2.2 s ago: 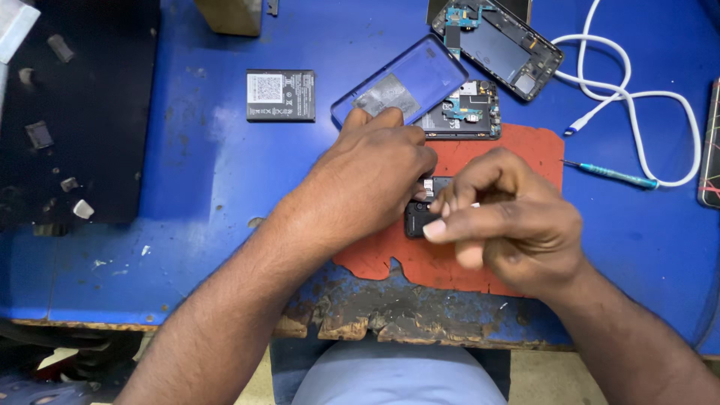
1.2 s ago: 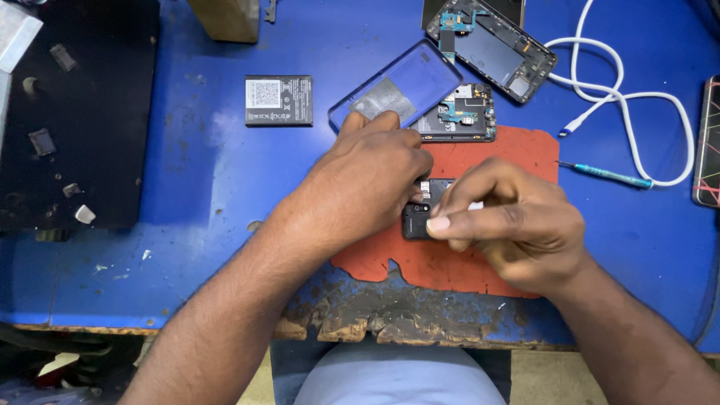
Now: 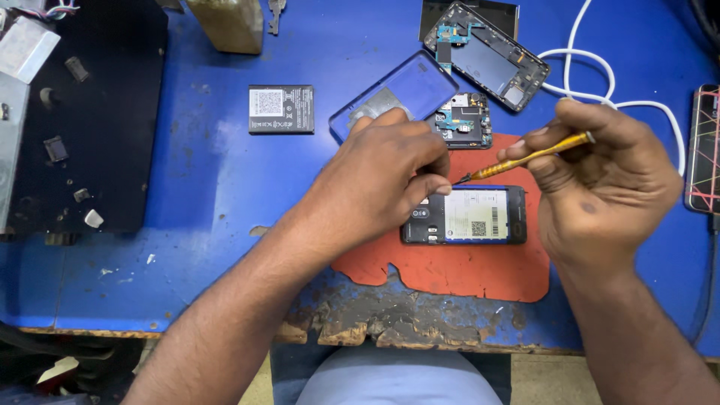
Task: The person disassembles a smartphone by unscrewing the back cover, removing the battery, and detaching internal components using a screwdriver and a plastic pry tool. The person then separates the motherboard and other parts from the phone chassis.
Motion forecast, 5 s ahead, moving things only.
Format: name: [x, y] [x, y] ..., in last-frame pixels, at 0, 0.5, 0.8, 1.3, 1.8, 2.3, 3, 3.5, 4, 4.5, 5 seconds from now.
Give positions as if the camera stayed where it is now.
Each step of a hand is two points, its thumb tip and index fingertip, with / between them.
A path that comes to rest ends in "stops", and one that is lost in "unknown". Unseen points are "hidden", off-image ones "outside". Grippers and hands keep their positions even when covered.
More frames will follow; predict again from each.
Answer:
gold precision screwdriver: [524, 160] [513, 159] [568, 138] [569, 132] [503, 167] [500, 169] [478, 187] [487, 185] [485, 172] stops
black smartphone with white label: [464, 215] [464, 215] [466, 212] [462, 212] [416, 216] [416, 215] [415, 218] [416, 217] [418, 218] [408, 221] [418, 217]
left hand: [447, 190]/[433, 176] [462, 201]/[443, 176] [461, 215]/[456, 178] [463, 264]/[486, 193] [406, 252]/[439, 194] [406, 253]/[437, 192] [405, 257]/[436, 194] [405, 255]/[435, 194] [405, 258]/[436, 201] [423, 133]/[423, 135] [440, 166]/[441, 162]
right hand: [531, 150]/[563, 118] [513, 150]/[545, 109] [574, 127]/[621, 92] [573, 122]/[604, 89] [503, 158]/[510, 130] [494, 159]/[502, 133] [510, 175]/[482, 163] [506, 164]/[488, 148] [500, 160]/[485, 146] [505, 167]/[482, 144] [498, 178]/[484, 146]

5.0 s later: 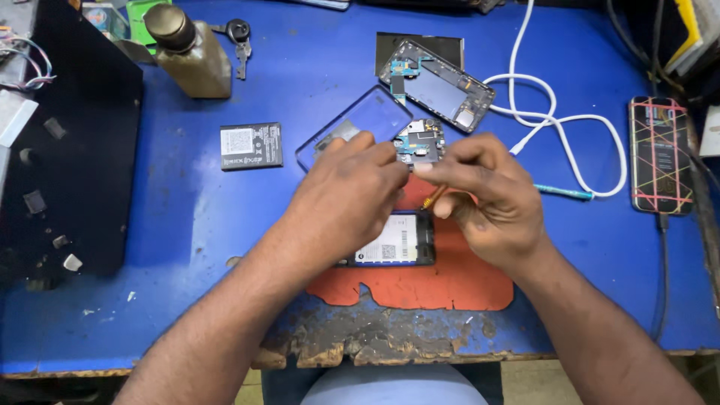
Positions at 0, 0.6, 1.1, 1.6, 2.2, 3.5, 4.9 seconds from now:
gold precision screwdriver: [434, 196] [434, 197] [475, 168] [467, 170] [457, 181] [444, 189] [443, 192]
left hand: [395, 191]/[395, 188] [401, 193]/[402, 193] [415, 196]/[407, 189] [434, 208]/[422, 192] [393, 207]/[393, 211] [392, 202]/[394, 206] [405, 214]/[399, 205]
right hand: [449, 199]/[427, 172] [451, 194]/[435, 167] [473, 158]/[495, 123] [466, 161]/[481, 121] [450, 177]/[450, 143] [460, 185]/[434, 171] [451, 180]/[437, 155]

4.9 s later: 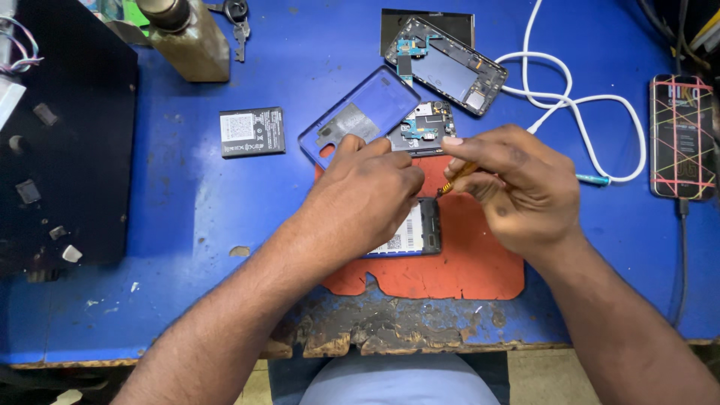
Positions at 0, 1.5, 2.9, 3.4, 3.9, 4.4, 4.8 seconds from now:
gold precision screwdriver: [454, 179] [495, 140] hidden hidden [420, 213] [427, 209] [430, 206]
left hand: [414, 202]/[407, 193] [455, 189]/[447, 171] [403, 201]/[403, 199] [405, 203]/[405, 197] [394, 191]/[394, 190] [398, 195]/[398, 192] [398, 197]/[403, 189]
right hand: [463, 167]/[449, 139] [488, 129]/[511, 93] [456, 215]/[427, 209] [449, 207]/[426, 201] [451, 209]/[424, 205] [457, 208]/[423, 190] [434, 211]/[423, 184]

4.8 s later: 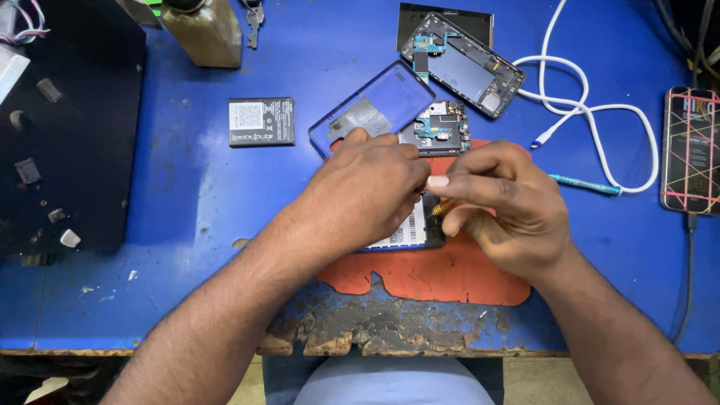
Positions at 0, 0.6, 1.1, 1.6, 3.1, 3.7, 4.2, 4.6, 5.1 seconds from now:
gold precision screwdriver: [444, 205] [497, 167] [495, 154] [477, 183] [457, 196] [466, 190] [487, 176] [493, 170] [529, 144]
left hand: [410, 195]/[415, 187] [432, 210]/[428, 196] [442, 187]/[445, 174] [407, 190]/[409, 191] [403, 186]/[411, 189] [419, 192]/[415, 187] [440, 219]/[440, 196] [436, 208]/[434, 200] [441, 212]/[440, 196]
right hand: [446, 211]/[439, 182] [505, 156]/[530, 123] [498, 141]/[520, 111] [471, 178]/[476, 154] [483, 191]/[462, 183] [463, 198]/[458, 165] [485, 170]/[501, 133] [490, 161]/[510, 130] [527, 133]/[562, 99]

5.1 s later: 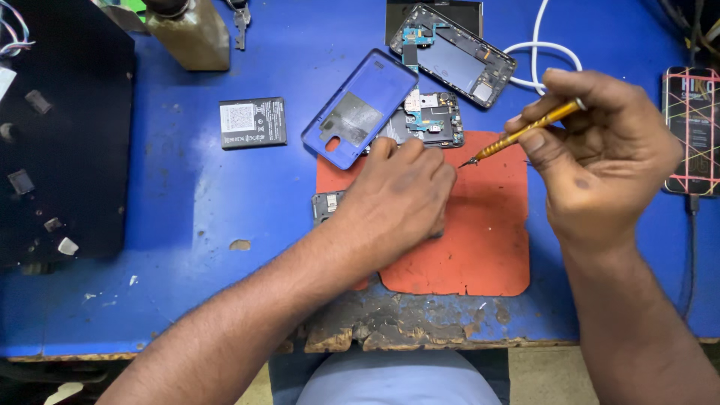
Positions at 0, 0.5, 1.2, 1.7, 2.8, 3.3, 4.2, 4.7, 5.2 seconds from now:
gold precision screwdriver: [523, 133] [503, 140] [494, 151] [468, 172] [450, 190] [448, 192] [450, 191] [498, 161] [497, 145]
black smartphone with white label: [376, 216] [381, 207] [385, 205] [382, 208] [380, 209] [383, 209] [382, 211] [375, 208] [377, 208]
left hand: [437, 205]/[435, 189] [443, 184]/[440, 172] [438, 230]/[415, 166] [421, 236]/[409, 178] [416, 241]/[413, 179] [418, 244]/[416, 180] [420, 240]/[413, 181] [442, 210]/[434, 192] [448, 185]/[449, 173]
right hand: [521, 122]/[555, 86] [501, 127]/[527, 91] [497, 139]/[511, 104] [459, 163]/[470, 136] [460, 186]/[444, 171] [471, 190]/[444, 171] [456, 190]/[446, 169] [501, 150]/[523, 111] [495, 129]/[514, 97]

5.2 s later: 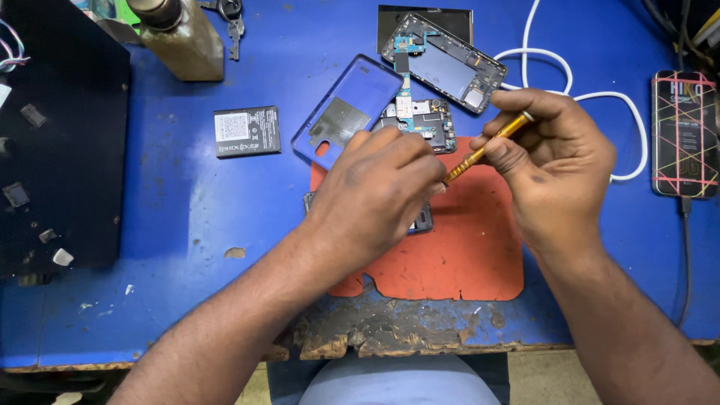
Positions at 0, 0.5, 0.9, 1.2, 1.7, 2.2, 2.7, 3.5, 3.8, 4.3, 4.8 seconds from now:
gold precision screwdriver: [486, 151] [482, 160] [443, 202] [443, 202] hidden hidden hidden [433, 216] [479, 176] [485, 155] [482, 162]
left hand: [438, 191]/[439, 179] [411, 181]/[405, 175] [396, 192]/[402, 182] [395, 192]/[402, 182] [398, 192]/[403, 180] [396, 193]/[401, 183] [394, 191]/[401, 186] [398, 191]/[401, 184] [420, 231]/[426, 201] [437, 195]/[428, 183] [415, 197]/[408, 165]
right hand: [484, 135]/[501, 104] [481, 145]/[497, 118] [433, 199]/[435, 174] [433, 200]/[436, 175] [436, 242]/[421, 234] [469, 224]/[419, 211] [472, 224]/[427, 220] [466, 211]/[432, 189] [479, 171]/[496, 128] [482, 147]/[506, 104] [482, 148]/[500, 108]

